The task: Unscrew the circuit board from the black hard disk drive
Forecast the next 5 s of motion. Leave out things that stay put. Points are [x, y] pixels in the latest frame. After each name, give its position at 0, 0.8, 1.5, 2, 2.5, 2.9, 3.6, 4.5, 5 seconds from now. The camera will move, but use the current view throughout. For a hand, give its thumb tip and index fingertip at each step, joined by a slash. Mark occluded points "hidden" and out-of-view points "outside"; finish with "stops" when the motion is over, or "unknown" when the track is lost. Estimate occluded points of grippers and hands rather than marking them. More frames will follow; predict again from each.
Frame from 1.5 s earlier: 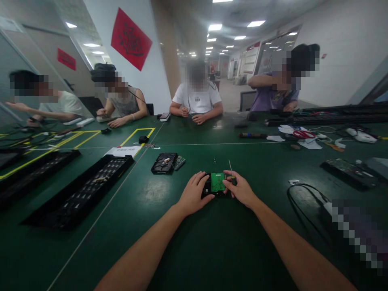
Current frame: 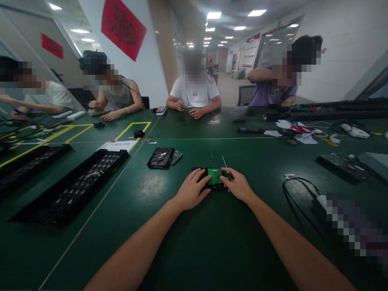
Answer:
yellow and black screwdriver: [228, 172] [236, 171] [234, 170] [235, 168] [245, 166] [248, 166] stops
left hand: [208, 190]/[212, 177] [226, 188]/[222, 175] [225, 189]/[220, 178] [223, 188]/[220, 178] [224, 187]/[220, 178] [222, 174]/[218, 166] [213, 155]/[213, 154] [211, 154]/[211, 155] [211, 158]/[212, 158]
right hand: [222, 177]/[221, 168] [231, 171]/[230, 168] [231, 170]/[230, 166] [232, 169]/[237, 162] [240, 165]/[241, 159] [240, 163]/[245, 159] stops

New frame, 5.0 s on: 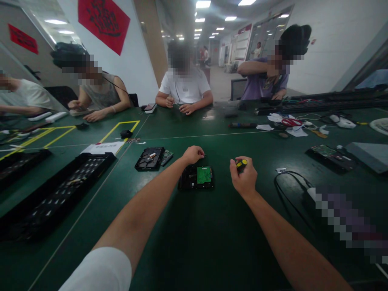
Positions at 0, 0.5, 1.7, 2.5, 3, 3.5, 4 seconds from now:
yellow and black screwdriver: [241, 164] [240, 164] [240, 164] [239, 165] [241, 169] [232, 174] [229, 177]
small silver screw: hidden hidden hidden [209, 158] [208, 154] [221, 163] [218, 168]
left hand: [203, 156]/[203, 155] [201, 153]/[202, 153] [205, 155]/[207, 154] [208, 157]/[208, 157] [207, 155]/[205, 153] [222, 161]/[217, 169] [220, 162]/[215, 173]
right hand: [232, 160]/[236, 158] [232, 161]/[236, 158] [232, 161]/[236, 159] [232, 162]/[235, 161] [237, 160]/[240, 153] [221, 167]/[223, 163] [219, 168]/[220, 169]

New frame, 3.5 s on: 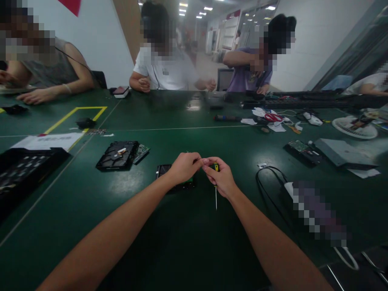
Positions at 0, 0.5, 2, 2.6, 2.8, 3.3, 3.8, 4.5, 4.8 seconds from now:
green circuit board: hidden hidden [187, 169] [198, 174] [201, 176] [199, 182] [197, 176] [195, 173] [195, 170]
black hard disk drive: [176, 179] [176, 179] [174, 178] [184, 185] [187, 186] [189, 188] [188, 183] stops
yellow and black screwdriver: [216, 174] [213, 177] [214, 181] [216, 184] [218, 184] [219, 183] [219, 184] [207, 183] [201, 186]
left hand: [206, 159]/[200, 167] [203, 161]/[197, 173] [192, 187]/[192, 173] [204, 201]/[206, 181] [205, 202]/[208, 185] [201, 202]/[196, 177] [198, 195]/[189, 171] [193, 193]/[192, 174] [191, 193]/[192, 174]
right hand: [204, 167]/[206, 161] [201, 167]/[203, 168] [201, 167]/[202, 168] [201, 167]/[203, 168] [204, 166]/[207, 166] [205, 167]/[206, 168] [203, 168]/[205, 168] [194, 181]/[193, 182] [191, 184]/[189, 187]

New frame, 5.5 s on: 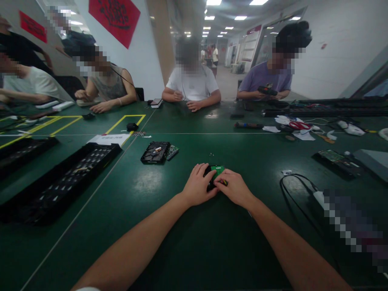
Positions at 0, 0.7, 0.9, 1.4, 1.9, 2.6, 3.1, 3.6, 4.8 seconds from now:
black hard disk drive: [211, 179] [211, 178] [211, 178] [211, 178] [211, 177] [211, 178] [211, 179] [212, 178] [219, 188]
yellow and black screwdriver: [226, 184] [227, 184] [227, 184] [226, 183] [225, 183] [226, 184] [228, 183] [239, 185] [247, 162]
left hand: [216, 188]/[216, 171] [217, 188]/[216, 171] [217, 188]/[217, 171] [217, 188]/[217, 171] [217, 188]/[217, 171] [217, 188]/[217, 171] [217, 188]/[217, 171] [218, 186]/[209, 162] [205, 205]/[219, 176]
right hand: [217, 182]/[214, 184] [218, 182]/[214, 183] [218, 181]/[214, 183] [219, 181]/[217, 183] [218, 181]/[216, 183] [218, 181]/[215, 184] [220, 179]/[217, 181] [237, 163]/[232, 160] [244, 162]/[249, 150]

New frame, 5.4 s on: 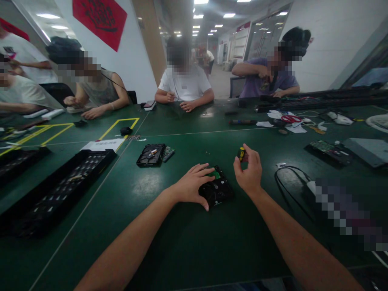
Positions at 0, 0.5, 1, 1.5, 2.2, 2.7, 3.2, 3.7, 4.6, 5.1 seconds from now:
yellow and black screwdriver: [241, 155] [237, 156] [239, 156] [232, 158] [233, 157] [231, 159] [230, 158] [227, 159] [224, 159] [228, 157]
right hand: [238, 158]/[244, 143] [234, 159]/[241, 146] [233, 159]/[246, 144] [228, 162]/[236, 147] [227, 162]/[236, 146] [226, 162]/[234, 147] [226, 162]/[230, 145] [224, 164]/[227, 149] [225, 164]/[225, 149] [226, 163]/[230, 146]

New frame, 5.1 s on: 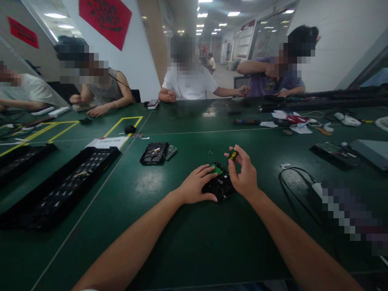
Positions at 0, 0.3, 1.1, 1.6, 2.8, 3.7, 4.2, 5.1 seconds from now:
green circuit board: [217, 170] [217, 169] [217, 169] [217, 170] [217, 169] [217, 169] [217, 170] [208, 166]
black hard disk drive: [220, 182] [220, 181] [220, 182] [219, 182] [219, 181] [220, 181] [221, 182] [213, 176]
yellow and black screwdriver: [232, 156] [231, 157] [232, 160] [233, 156] [233, 155] [231, 155] [229, 156] [222, 147]
left hand: [217, 202]/[219, 174] [217, 203]/[219, 174] [216, 202]/[219, 174] [217, 202]/[219, 174] [217, 203]/[219, 174] [217, 202]/[219, 174] [221, 210]/[220, 173] [217, 198]/[212, 168]
right hand: [230, 161]/[235, 145] [228, 162]/[233, 148] [226, 163]/[233, 150] [231, 161]/[236, 148] [234, 159]/[232, 146] [231, 156]/[227, 147] [223, 158]/[225, 152] [217, 150]/[219, 150]

